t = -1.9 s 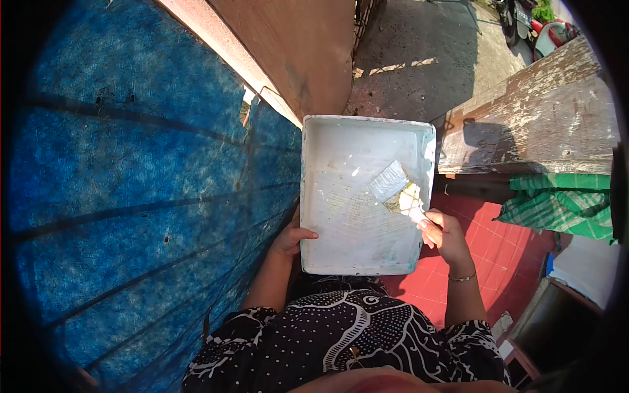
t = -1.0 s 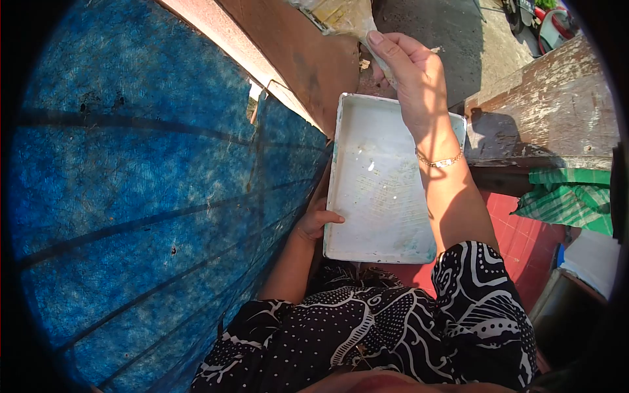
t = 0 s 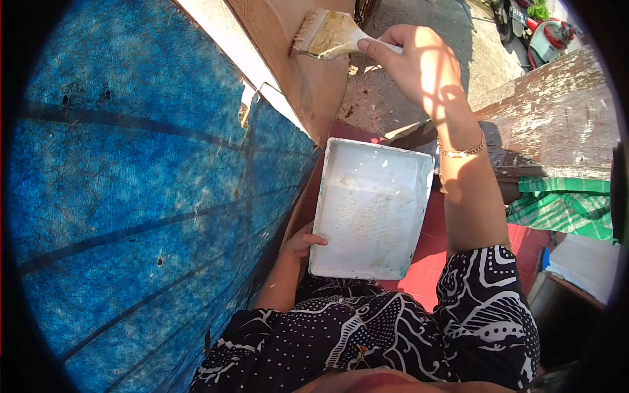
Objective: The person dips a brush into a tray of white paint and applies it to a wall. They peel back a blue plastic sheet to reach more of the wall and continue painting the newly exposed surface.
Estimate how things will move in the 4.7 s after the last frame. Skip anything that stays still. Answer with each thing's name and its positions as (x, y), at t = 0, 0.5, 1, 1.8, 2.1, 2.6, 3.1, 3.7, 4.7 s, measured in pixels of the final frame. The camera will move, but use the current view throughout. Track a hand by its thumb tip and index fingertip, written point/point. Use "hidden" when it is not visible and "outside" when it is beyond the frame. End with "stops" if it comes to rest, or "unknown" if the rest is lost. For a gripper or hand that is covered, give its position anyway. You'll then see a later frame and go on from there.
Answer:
white paint tray: (370, 209) (368, 209) (366, 220) (367, 224) (367, 225) (366, 226) (368, 227) (370, 231) (363, 255)
paintbrush: (339, 37) (322, 77) (329, 90) (343, 93) outside (353, 63) (332, 44) (328, 88) (317, 89)
left hand: (323, 242)/(337, 219) (325, 241)/(335, 222) (324, 251)/(335, 227) (324, 253)/(334, 234) unknown
right hand: (367, 40)/(387, 49) (337, 95)/(340, 108) (345, 95)/(359, 97) (356, 106)/(363, 118) outside (364, 80)/(364, 95) (340, 59)/(334, 74) (346, 96)/(366, 95) (347, 128)/(349, 112)

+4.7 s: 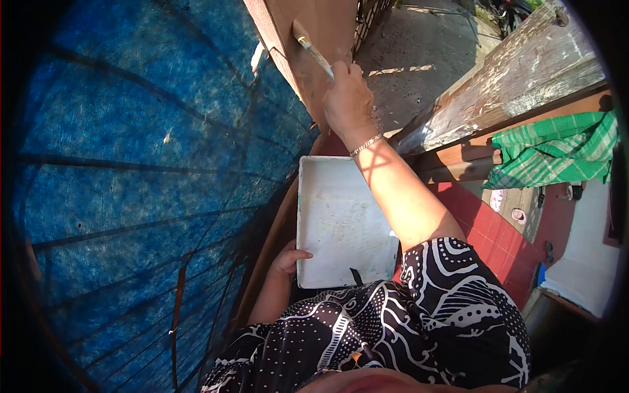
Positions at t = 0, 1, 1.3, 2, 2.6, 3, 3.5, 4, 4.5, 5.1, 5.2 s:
white paint tray: (348, 222) (303, 275) (311, 271) (320, 258) (312, 257) (313, 257) (312, 261) stops
paintbrush: (312, 50) (368, 152) (365, 22) (331, 117) (357, 27) (325, 108) (329, 62) (319, 97) (329, 94) (327, 36) (312, 64)
left hand: (310, 254)/(319, 238) (287, 319)/(289, 299) (302, 318)/(299, 300) (335, 305)/(326, 292) stops
right hand: (333, 80)/(335, 69) (375, 183)/(379, 167) (370, 13)/(350, 1) (342, 123)/(339, 111) (356, 33)/(354, 15) (335, 122)/(332, 109) (347, 63)/(342, 51) (330, 115)/(327, 99) (330, 94)/(331, 93) (317, 55)/(324, 48) (305, 82)/(315, 62)

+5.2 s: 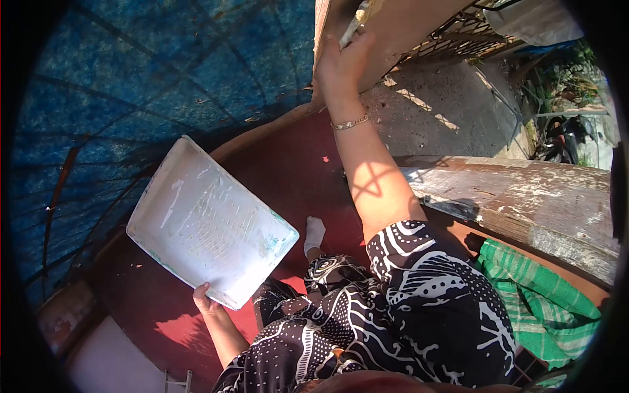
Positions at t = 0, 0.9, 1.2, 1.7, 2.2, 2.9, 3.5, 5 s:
white paint tray: (210, 223) (212, 229) (214, 226) (217, 228) (225, 233) (280, 203) (292, 165) (300, 160)
paintbrush: (358, 22) (354, 78) (357, 99) (362, 126) (289, 180) (326, 174) (342, 126) (317, 135)
left hand: (206, 283)/(204, 264) (207, 285)/(204, 270) (210, 284)/(206, 267) (210, 286)/(206, 269) (209, 284)/(209, 263) (242, 224)/(251, 215) (263, 164)/(272, 162) (293, 252)/(290, 247)
right hand: (335, 33)/(363, 22) (343, 103)/(357, 89) outside (355, 144)/(361, 135) (295, 208)/(301, 190) (328, 202)/(334, 184) (335, 138)/(342, 132) (313, 155)/(320, 145)

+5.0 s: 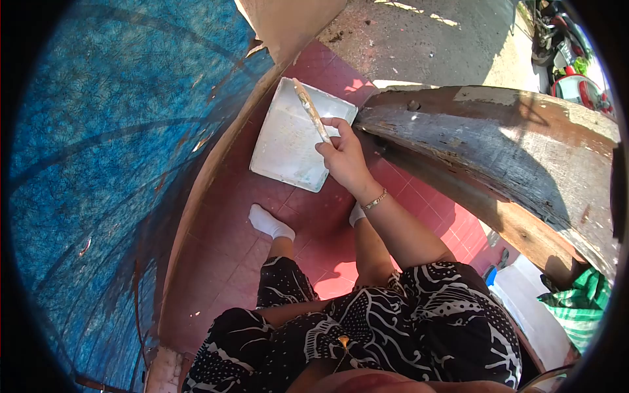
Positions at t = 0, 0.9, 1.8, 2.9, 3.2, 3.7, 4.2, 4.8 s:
paintbrush: (311, 109) (313, 127) (297, 66) (299, 68) (288, 52) (319, 16) (309, 56) hidden
left hand: (345, 258)/(338, 253) (292, 252)/(288, 246) (270, 134)/(272, 126) (235, 99)/(244, 77) (234, 99)/(243, 79) (235, 99)/(243, 84) stops
right hand: (319, 144)/(322, 123) (320, 154)/(323, 135) (309, 68)/(309, 63) (316, 80)/(311, 64) (318, 48)/(303, 35) (310, 25)/outside (327, 60)/(321, 53) outside

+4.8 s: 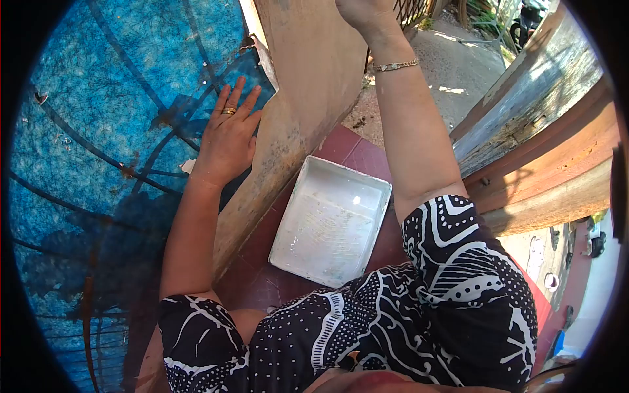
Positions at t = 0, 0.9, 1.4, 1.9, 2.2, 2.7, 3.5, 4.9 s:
paintbrush: hidden hidden (306, 51) (330, 79) outside (371, 32) (306, 109) (285, 166)
left hand: (249, 131)/(259, 111) (243, 129)/(252, 119) (242, 131)/(250, 123) (246, 131)/(253, 120) (246, 128)/(253, 120) (248, 131)/(255, 119) (249, 133)/(259, 116) (247, 134)/(256, 120)
right hand: outside outside (322, 81)/(322, 57) (360, 67)/(347, 63) outside (372, 51)/(374, 44) (308, 131)/(304, 122) (299, 185)/(292, 172)

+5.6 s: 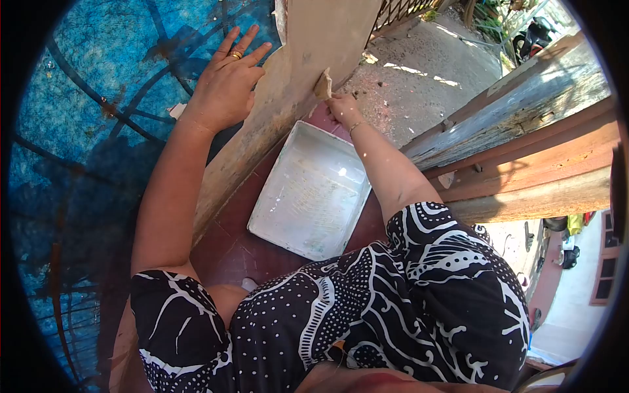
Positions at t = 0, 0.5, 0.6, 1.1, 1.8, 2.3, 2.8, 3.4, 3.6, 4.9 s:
paintbrush: (325, 88) (351, 81) (350, 79) (301, 112) (318, 102) (336, 86) (252, 164) (352, 71) (348, 78) (319, 70)
right hand: (327, 98)/(323, 100) (352, 86)/(348, 88) (346, 82)/(343, 85) (301, 123)/(304, 127) (312, 111)/(312, 113) (332, 92)/(330, 94) (259, 173)/(261, 175) (349, 74)/(348, 74) (345, 76)/(344, 78) (328, 93)/(329, 85)

